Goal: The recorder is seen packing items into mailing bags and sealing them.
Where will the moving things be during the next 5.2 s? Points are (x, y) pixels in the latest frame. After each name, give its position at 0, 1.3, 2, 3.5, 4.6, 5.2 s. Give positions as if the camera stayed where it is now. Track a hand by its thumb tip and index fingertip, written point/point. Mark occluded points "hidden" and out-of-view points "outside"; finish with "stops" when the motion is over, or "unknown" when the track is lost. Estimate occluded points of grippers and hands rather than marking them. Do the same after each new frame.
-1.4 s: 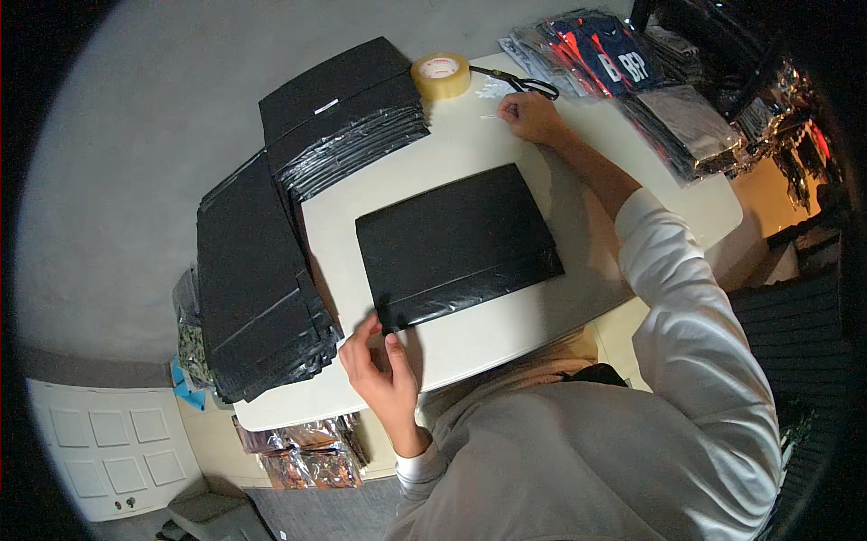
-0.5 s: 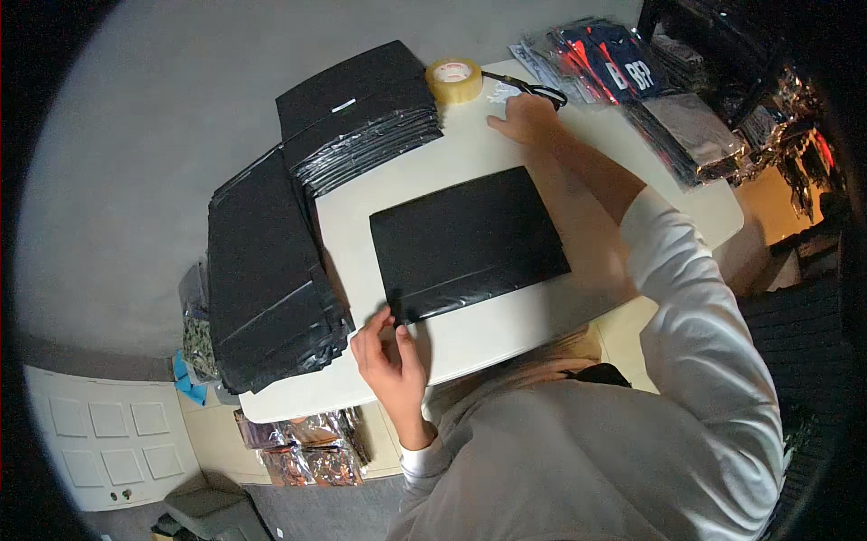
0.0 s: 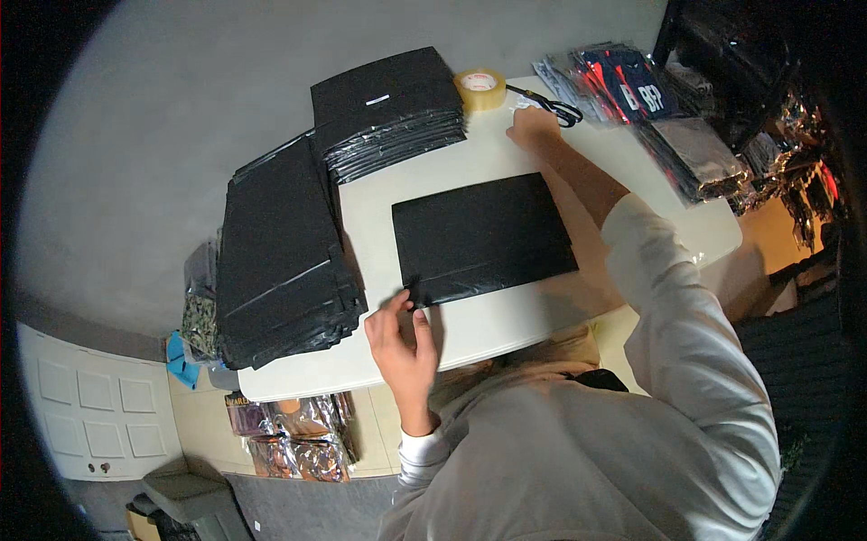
small white paper label: hidden hidden (503, 161) (479, 249) (484, 262) (482, 266)
left hand: (415, 314)/(405, 295) (417, 313)/(407, 296) (418, 313)/(408, 296) (422, 305)/(418, 294) (484, 303)/(470, 267) (478, 304)/(463, 268)
right hand: (512, 131)/(522, 125) (513, 133)/(529, 127) (512, 170)/(519, 167) (489, 258)/(492, 244) (493, 308)/(485, 273) (488, 317)/(489, 271)

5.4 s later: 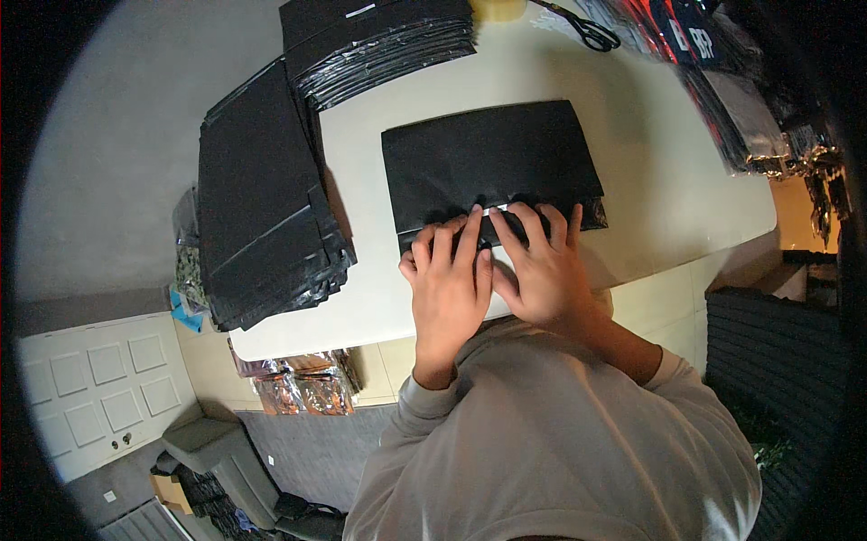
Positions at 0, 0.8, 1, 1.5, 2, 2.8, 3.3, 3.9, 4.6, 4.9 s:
piece of clear tape: hidden hidden hidden hidden hidden (636, 279) (630, 285) (644, 274) (559, 321) (495, 305)
left hand: (486, 255)/(476, 213) (488, 255)/(480, 221) (488, 254)/(480, 221) (489, 252)/(479, 220) (481, 254)/(469, 212) (461, 271)/(455, 286) (473, 272)/(462, 296) (476, 275)/(465, 299) (480, 275)/(471, 291) (453, 245)/(460, 254)
right hand: (495, 271)/(500, 215) (498, 270)/(513, 211) (497, 271)/(513, 213) (500, 271)/(513, 212) (503, 269)/(515, 207) (525, 334)/(519, 331) (630, 301)/(616, 288) (638, 272)/(625, 285) (567, 313)/(559, 318) (511, 304)/(491, 299)

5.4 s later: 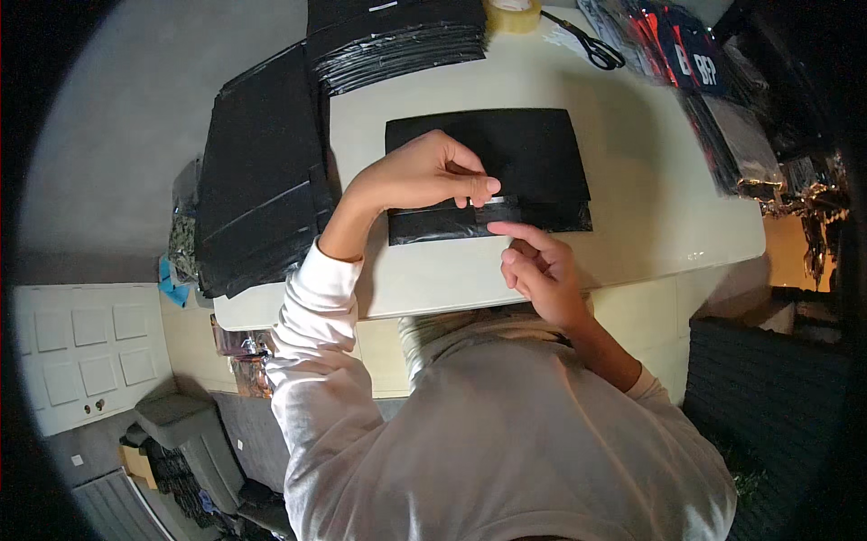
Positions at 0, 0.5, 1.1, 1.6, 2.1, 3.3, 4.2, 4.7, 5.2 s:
piece of clear tape: (497, 211) (492, 203) (491, 198) (490, 197) (492, 196) (488, 196) (488, 203) stops
left hand: (497, 191)/(482, 202) (486, 203)/(478, 199) (487, 195)/(482, 191) (481, 197)/(478, 189) (481, 195)/(480, 187) (484, 191)/(482, 188) (480, 197)/(485, 187) (478, 183)/(476, 195) (473, 195)/(470, 197)
right hand: (502, 255)/(487, 227) (495, 257)/(481, 224) (502, 275)/(483, 219) (501, 267)/(481, 223) (504, 270)/(481, 222) (487, 289)/(482, 224) stops

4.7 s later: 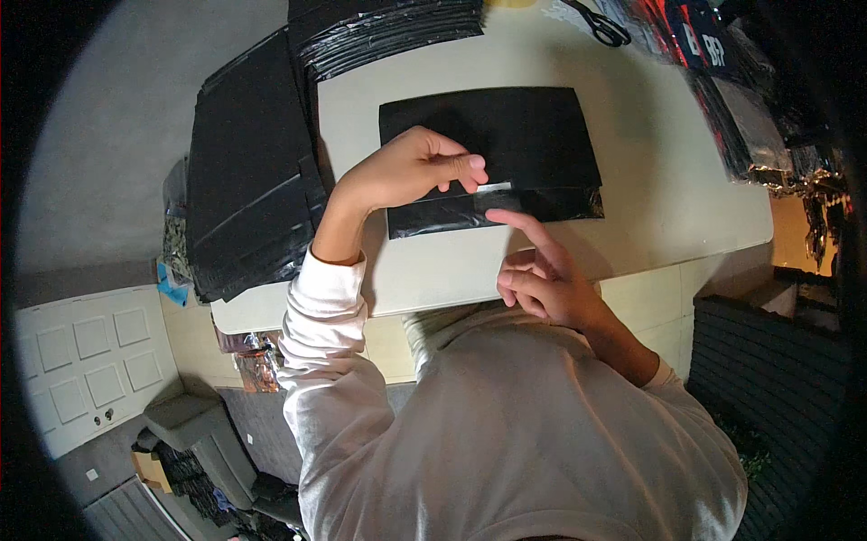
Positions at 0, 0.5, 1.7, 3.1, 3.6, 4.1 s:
left hand: (482, 169)/(480, 181) (477, 182)/(473, 184) (470, 175)/(470, 181) (483, 202)/(477, 207) (482, 212)/(479, 206) (487, 205)/(478, 207)
right hand: (499, 281)/(487, 217) (499, 281)/(489, 215) (506, 286)/(498, 238) stops

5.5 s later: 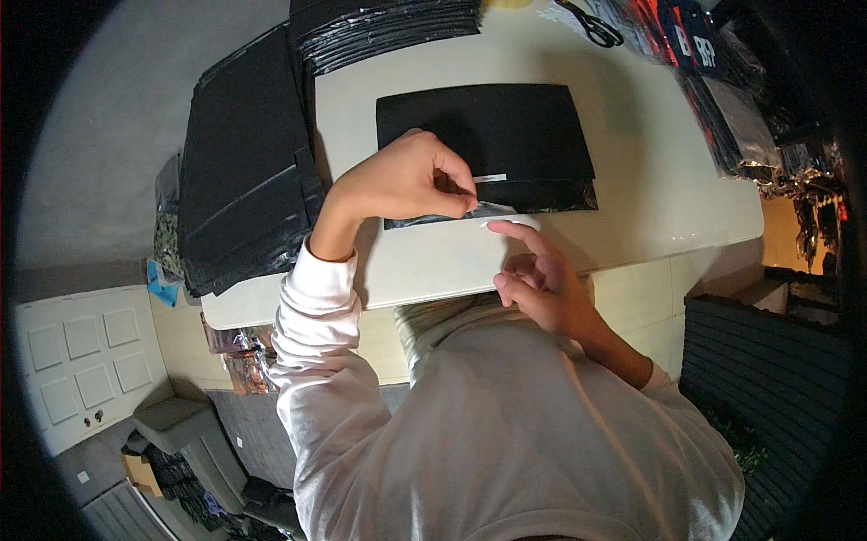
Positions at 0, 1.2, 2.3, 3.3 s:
piece of clear tape: (493, 210) (473, 191) (484, 160) (474, 156)
left hand: (468, 208)/(469, 203) (442, 188)/(451, 180) (465, 175)/(459, 162) (473, 166)/(462, 156)
right hand: (496, 281)/(492, 230) (489, 182)/(493, 185) (504, 169)/(502, 153) (479, 160)/(482, 151)

